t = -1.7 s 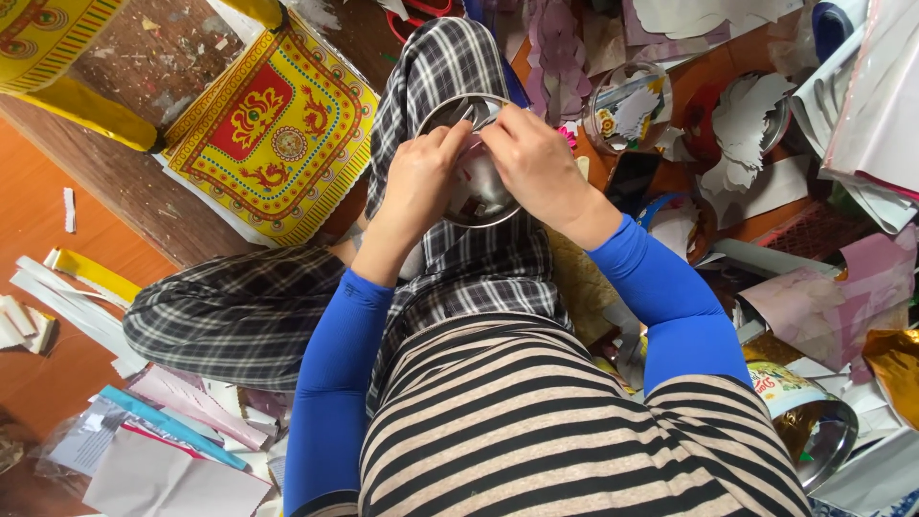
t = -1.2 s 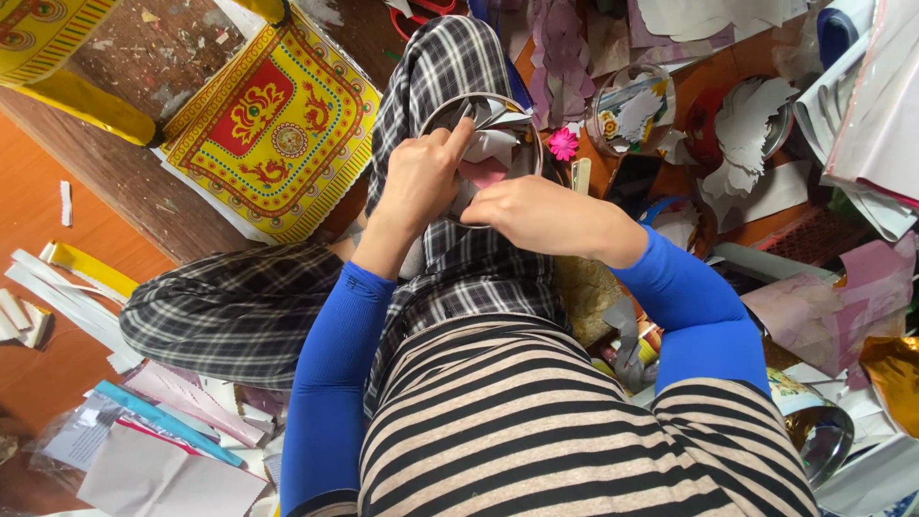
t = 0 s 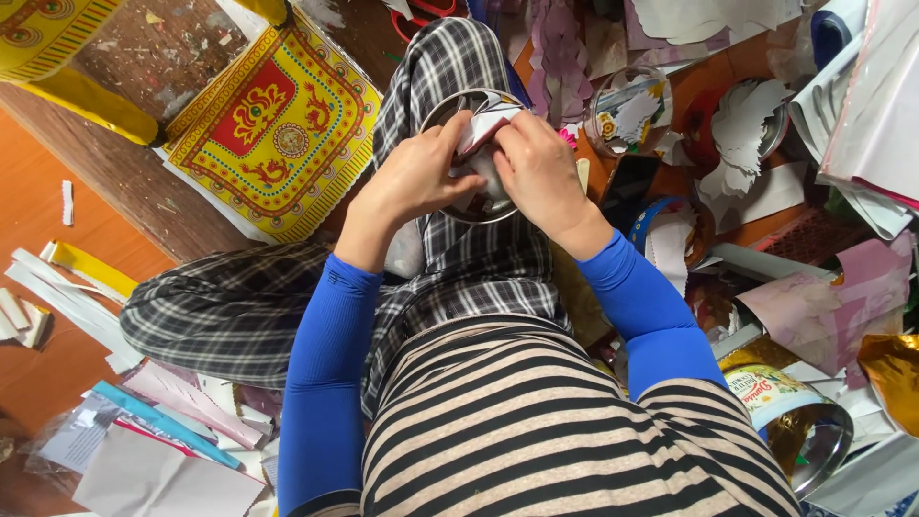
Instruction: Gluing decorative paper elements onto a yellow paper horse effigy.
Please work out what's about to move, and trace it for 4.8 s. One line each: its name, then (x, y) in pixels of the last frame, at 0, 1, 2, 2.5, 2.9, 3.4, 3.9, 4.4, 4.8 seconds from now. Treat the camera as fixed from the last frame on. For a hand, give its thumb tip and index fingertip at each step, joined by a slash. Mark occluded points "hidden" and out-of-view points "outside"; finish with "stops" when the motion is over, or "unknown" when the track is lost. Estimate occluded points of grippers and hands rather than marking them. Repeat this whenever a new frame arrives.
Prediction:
bunch of white and pink paper scraps: (488, 125) (498, 128) (504, 124) (506, 119) (504, 119) (506, 123) (509, 122) (505, 121) (507, 137)
left hand: (477, 179)/(467, 113) (453, 144)/(459, 122) (455, 145)/(467, 109) (457, 140)/(465, 112) (455, 141)/(466, 110) (456, 141)/(467, 112) (465, 143)/(466, 118) (460, 145)/(468, 116) (458, 163)/(470, 122)
right hand: (498, 153)/(498, 141) (492, 182)/(472, 171) (494, 185)/(493, 183) (508, 176)/(511, 175) (505, 188)/(491, 187) (515, 188)/(516, 186) (497, 183)/(485, 169) (495, 182)/(499, 178) (531, 187)/(525, 182)

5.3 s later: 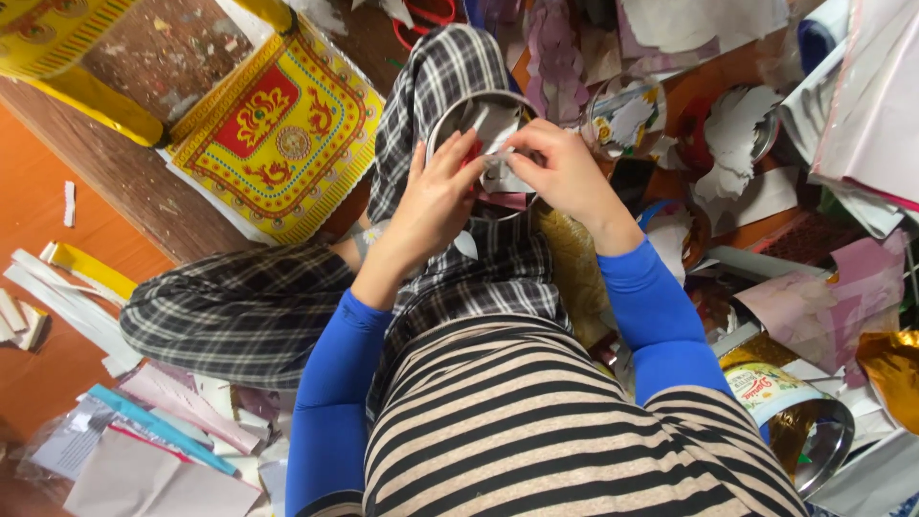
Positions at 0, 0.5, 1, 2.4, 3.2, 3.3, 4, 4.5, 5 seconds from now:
round metal tin: (485, 155) (482, 152) (493, 156) (599, 203) (636, 252) stops
teardrop paper eye cutout: (465, 244) (465, 244) hidden hidden (441, 209) (427, 208) (116, 250) hidden hidden
teardrop paper eye cutout: (498, 155) hidden hidden hidden (488, 179) (444, 188) (293, 150) (274, 113) outside
left hand: (464, 196)/(483, 158) (431, 216)/(431, 209) (461, 244)/(456, 237) (403, 213)/(407, 208) (434, 210)/(447, 200) (420, 200)/(438, 194) (158, 283)/(133, 254) unknown
right hand: (511, 159)/(502, 151) (524, 156)/(522, 145) (539, 150)/(540, 126) (584, 194)/(588, 188) (504, 184)/(504, 178) (464, 194)/(454, 193) (266, 173)/(259, 165) (256, 143)/(244, 143) outside

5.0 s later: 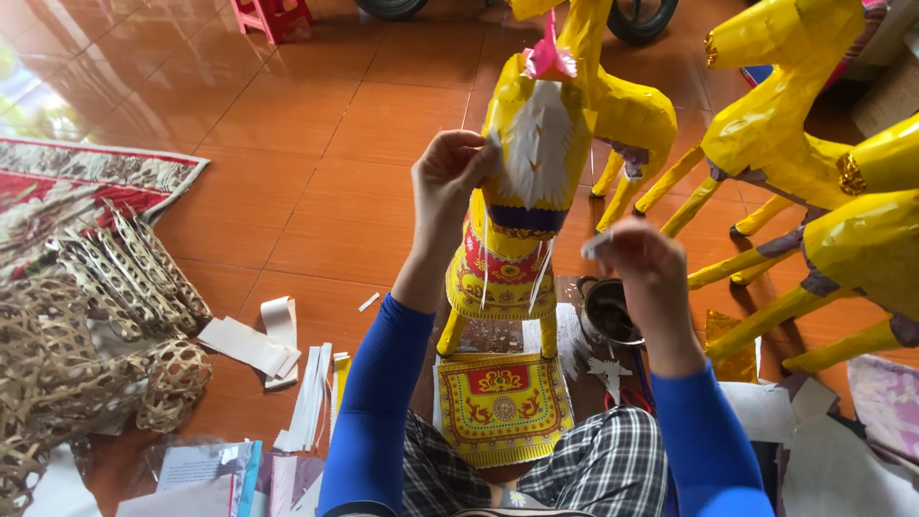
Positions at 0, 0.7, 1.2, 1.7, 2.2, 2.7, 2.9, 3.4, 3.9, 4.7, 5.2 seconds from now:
teardrop paper eye cutout: (492, 145) (479, 139) (479, 148) (486, 151) (489, 141) (488, 152) (484, 148) (477, 130) stops
teardrop paper eye cutout: (595, 246) (566, 154) (569, 154) (573, 158) (575, 155) (576, 156) (574, 155) (568, 143) stops
left hand: (489, 151)/(484, 143) (488, 149)/(487, 139) (478, 157)/(481, 132) (484, 196)/(484, 151) (499, 195)/(496, 147) (483, 166)/(500, 127) (469, 170)/(482, 132) (445, 222)/(449, 186) (458, 360)/(462, 351) (535, 379)/(539, 372) (627, 472)/(646, 471)
right hand: (597, 248)/(596, 248) (581, 152)/(584, 147) (583, 152)/(591, 149) (584, 165)/(590, 157) (577, 158)/(587, 149) (588, 178)/(586, 148) (593, 190)/(588, 156) (646, 258)/(648, 238) (741, 456)/(738, 456) outside outside

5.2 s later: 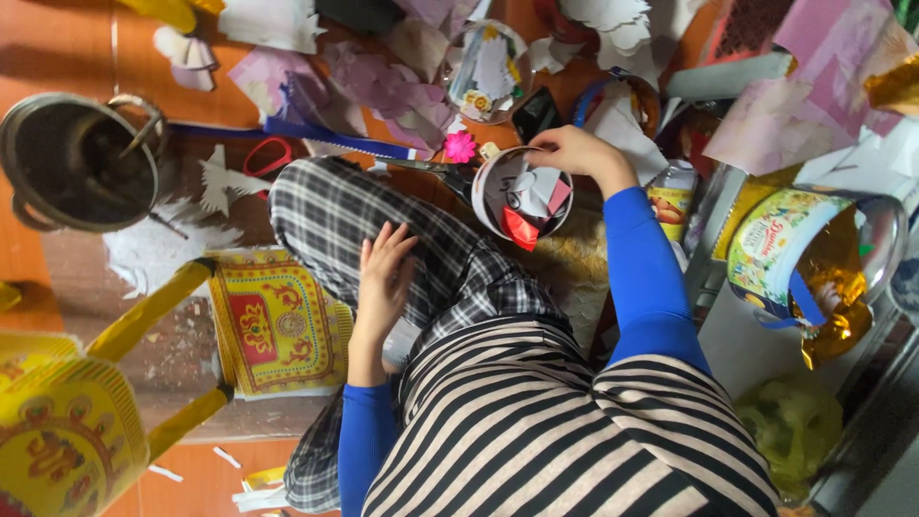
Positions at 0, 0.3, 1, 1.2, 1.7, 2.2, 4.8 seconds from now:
round metal tin: (523, 194) (519, 195) (539, 225) stops
blue and white pen: hidden hidden hidden hidden (333, 303) outside hidden
left hand: (414, 262)/(416, 240) (411, 263)/(419, 243) (411, 271)/(417, 253) (416, 270)/(420, 252) (344, 318)/(334, 309) outside outside
right hand: (529, 154)/(534, 146) (519, 161)/(517, 147) (573, 87)/(574, 93) (584, 96)/(584, 97) (332, 285)/(324, 281) outside unknown

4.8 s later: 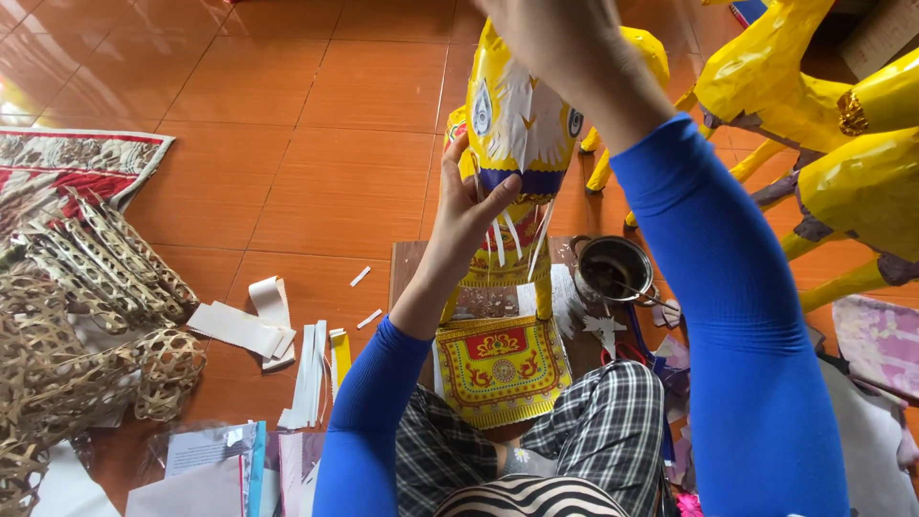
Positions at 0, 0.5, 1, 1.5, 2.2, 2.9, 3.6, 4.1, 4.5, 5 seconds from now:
blue and white pen: hidden outside (592, 51) hidden hidden hidden hidden hidden hidden hidden
long thin glue brush: (643, 296) (643, 296) (643, 296) hidden hidden (669, 131) (645, 67) (712, 144) (641, 311) (669, 324)
left hand: (510, 181)/(465, 135) (465, 176)/(428, 121) (486, 62)/(514, 16) unknown

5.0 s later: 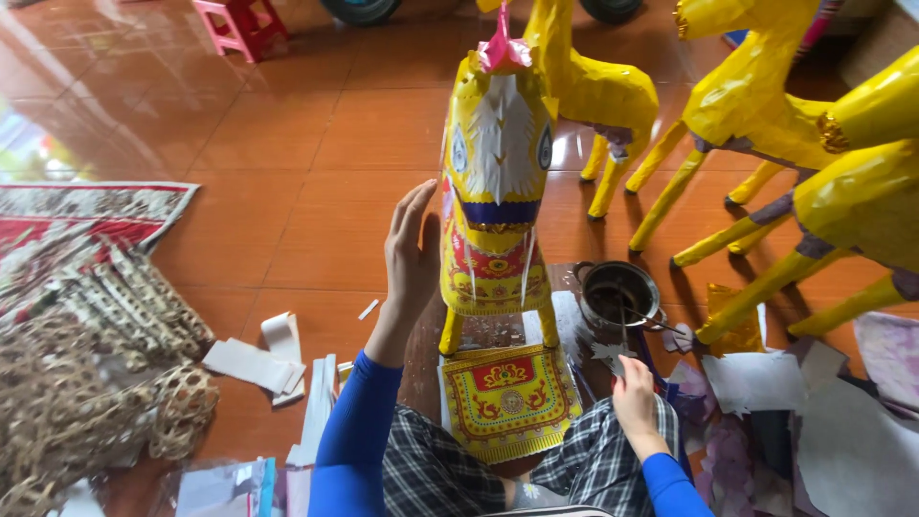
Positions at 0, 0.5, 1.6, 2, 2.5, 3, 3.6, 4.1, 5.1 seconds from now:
left hand: (429, 215)/(431, 186) (464, 217)/(452, 167) (498, 256)/(497, 217) (490, 256)/(497, 226) (486, 252)/(487, 218) (493, 249)/(492, 221) (492, 247)/(488, 216) (491, 243)/(485, 214) (479, 244)/(480, 240)
right hand: (620, 370)/(622, 351) (583, 236)/(576, 217) (509, 233)/(498, 233) (510, 227)/(498, 236) (501, 225)/(496, 242) (509, 220)/(510, 215) (513, 220)/(521, 222) (508, 238)/(520, 243) (588, 382)/(593, 393)

